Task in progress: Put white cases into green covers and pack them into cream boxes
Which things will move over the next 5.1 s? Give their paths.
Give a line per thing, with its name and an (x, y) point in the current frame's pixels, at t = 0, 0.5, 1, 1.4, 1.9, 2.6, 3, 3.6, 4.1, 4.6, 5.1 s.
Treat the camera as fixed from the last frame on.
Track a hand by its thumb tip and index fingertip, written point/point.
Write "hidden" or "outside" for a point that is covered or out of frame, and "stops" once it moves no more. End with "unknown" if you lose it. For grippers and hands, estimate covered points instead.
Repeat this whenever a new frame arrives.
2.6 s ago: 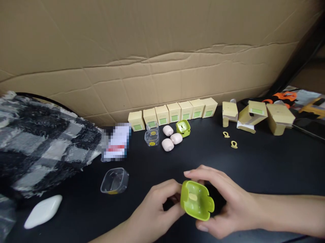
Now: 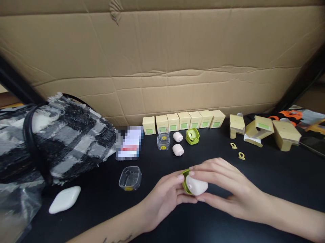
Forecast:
green cover with loop: (187, 182) (188, 184) (190, 185) (190, 184) (189, 184) (191, 188) (192, 187) (193, 188) (193, 188) (194, 184) (202, 173)
white rounded case: (197, 184) (197, 185) (199, 191) (199, 190) (197, 189) (198, 191) (195, 188) (196, 190) (196, 190) (200, 179) (198, 170)
clear plastic container: (130, 178) (130, 178) (130, 178) (130, 178) (130, 178) (130, 178) (130, 178) (130, 178) (130, 178) (130, 178) (177, 176)
left hand: (187, 174)/(199, 174) (191, 183)/(202, 176) (195, 184)/(207, 178) (195, 187)/(205, 175) (192, 190)/(208, 176) (195, 189)/(207, 183) (205, 199)/(201, 182) (204, 201)/(202, 180) (207, 205)/(200, 182) (140, 187)/(149, 160) (174, 188)/(181, 163)
right hand: (200, 193)/(191, 178) (199, 192)/(189, 179) (199, 197)/(188, 186) (199, 197)/(191, 189) (200, 194)/(190, 190) (195, 197)/(187, 187) (194, 200)/(186, 180) (195, 205)/(188, 185) (197, 209)/(186, 180) (194, 196)/(186, 171) (198, 185)/(200, 162)

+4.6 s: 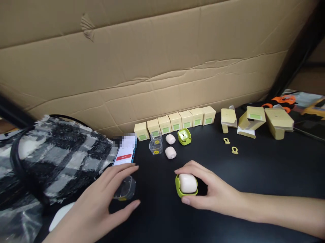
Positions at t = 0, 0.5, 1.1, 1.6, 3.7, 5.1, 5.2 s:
green cover with loop: (185, 188) (193, 175) (187, 167) (184, 172) (181, 171) hidden hidden
white rounded case: (188, 183) (186, 173) hidden hidden hidden hidden hidden
clear plastic container: (125, 188) (168, 182) (183, 181) (182, 182) (181, 180) hidden hidden
cream box: (252, 119) (252, 119) (252, 119) (252, 119) (248, 119) (178, 172) (175, 171)
left hand: (132, 197)/(137, 169) (165, 194)/(171, 168) (184, 193)/(183, 168) (185, 193)/(183, 172) (177, 190)/(174, 163) (162, 171)/(155, 157) (156, 166)/(154, 154)
right hand: (184, 200)/(175, 176) (188, 189)/(187, 165) (190, 179)/(187, 163) (188, 186)/(182, 170) (247, 116)/(252, 111) (202, 213)/(192, 178) (204, 220)/(188, 179)

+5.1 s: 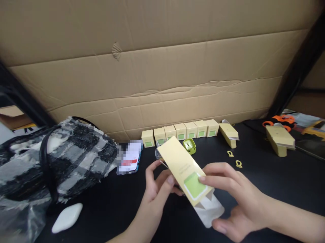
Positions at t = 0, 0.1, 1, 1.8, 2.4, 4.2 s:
cream box: (188, 175) (184, 175) (183, 174) (185, 178) (186, 180) (209, 226)
left hand: (172, 174)/(164, 163) (167, 170)/(163, 159) (191, 211)/(176, 166) (197, 238)/(180, 178) (190, 226)/(184, 180) outside/(198, 217)
right hand: (210, 218)/(201, 182) (212, 225)/(197, 183) (209, 234)/(197, 205) (207, 213)/(201, 188) (204, 212)/(201, 191) (192, 178)/(185, 168)

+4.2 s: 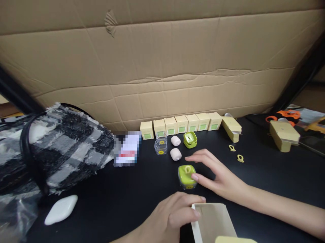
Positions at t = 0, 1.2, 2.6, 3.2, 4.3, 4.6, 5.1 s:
green cover with loop: (187, 173) (194, 190) hidden hidden hidden hidden hidden
clear plastic container: (187, 182) (188, 196) hidden hidden hidden hidden hidden
cream box: (214, 225) (201, 197) (201, 198) (211, 156) (204, 130) stops
left hand: outside/(202, 215) (196, 218)/(182, 179) (196, 222)/(191, 186) (192, 213)/(180, 176) (186, 208)/(189, 191) (186, 209)/(190, 192) (186, 205)/(182, 179)
right hand: (194, 173)/(187, 162) (206, 188)/(203, 189) (193, 176)/(189, 176) (219, 163)/(208, 140) (226, 146)/(228, 146) (208, 141)/(210, 142) (189, 132)/(187, 131)

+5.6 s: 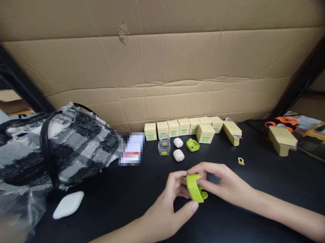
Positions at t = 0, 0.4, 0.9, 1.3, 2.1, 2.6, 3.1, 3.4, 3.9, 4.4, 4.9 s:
small cream loop: hidden (196, 163) (192, 177) hidden hidden hidden hidden hidden (197, 195) (198, 200) (196, 202)
green cover: (196, 188) (184, 175) (189, 176) (192, 182) (190, 180) (192, 183) (193, 183) (192, 187) (196, 199) (202, 203) (201, 205)
left hand: (197, 204)/(189, 176) (186, 181)/(181, 165) (191, 182)/(187, 170) (198, 192)/(191, 178) (196, 188)/(192, 177) (196, 192)/(194, 178) (192, 181)/(192, 181) (196, 188)/(189, 190) (191, 207)/(186, 199) (197, 201)/(192, 199) (197, 192)/(186, 197)
right hand: (194, 180)/(188, 175) (196, 165)/(191, 159) (196, 178)/(197, 180) (196, 182)/(197, 187) (196, 184)/(191, 187) (196, 183)/(193, 191) (198, 185)/(194, 187) (199, 190)/(192, 192) (198, 215)/(189, 184) (201, 218)/(196, 186) (203, 209)/(198, 192)

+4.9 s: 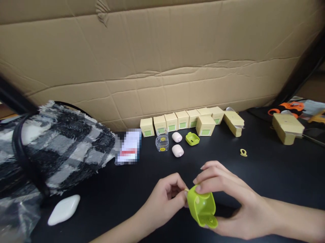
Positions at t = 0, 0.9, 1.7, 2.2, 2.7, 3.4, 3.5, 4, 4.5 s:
small cream loop: (197, 200) (187, 187) (184, 179) hidden hidden hidden hidden hidden hidden
green cover: (202, 206) (191, 189) (186, 179) (190, 192) (186, 192) (195, 201) (195, 202) (194, 206) (194, 207)
white rounded case: (178, 151) (178, 151) (190, 158) (194, 179) (192, 192) (198, 194) (199, 195) (201, 202) (202, 203)
left hand: (197, 191)/(185, 197) (192, 188)/(192, 178) (179, 175)/(187, 166) (187, 179)/(202, 187) (183, 183)/(202, 189) (189, 187)/(207, 197) (190, 190)/(207, 199) (190, 197)/(198, 201) (193, 199)/(197, 202)
right hand: (204, 210)/(198, 194) (195, 166)/(181, 149) (193, 164)/(188, 156) (200, 188)/(188, 170) (196, 202)/(182, 186) (194, 201)/(184, 187) (195, 200)/(184, 189) (202, 208)/(197, 203) (204, 211)/(200, 208)

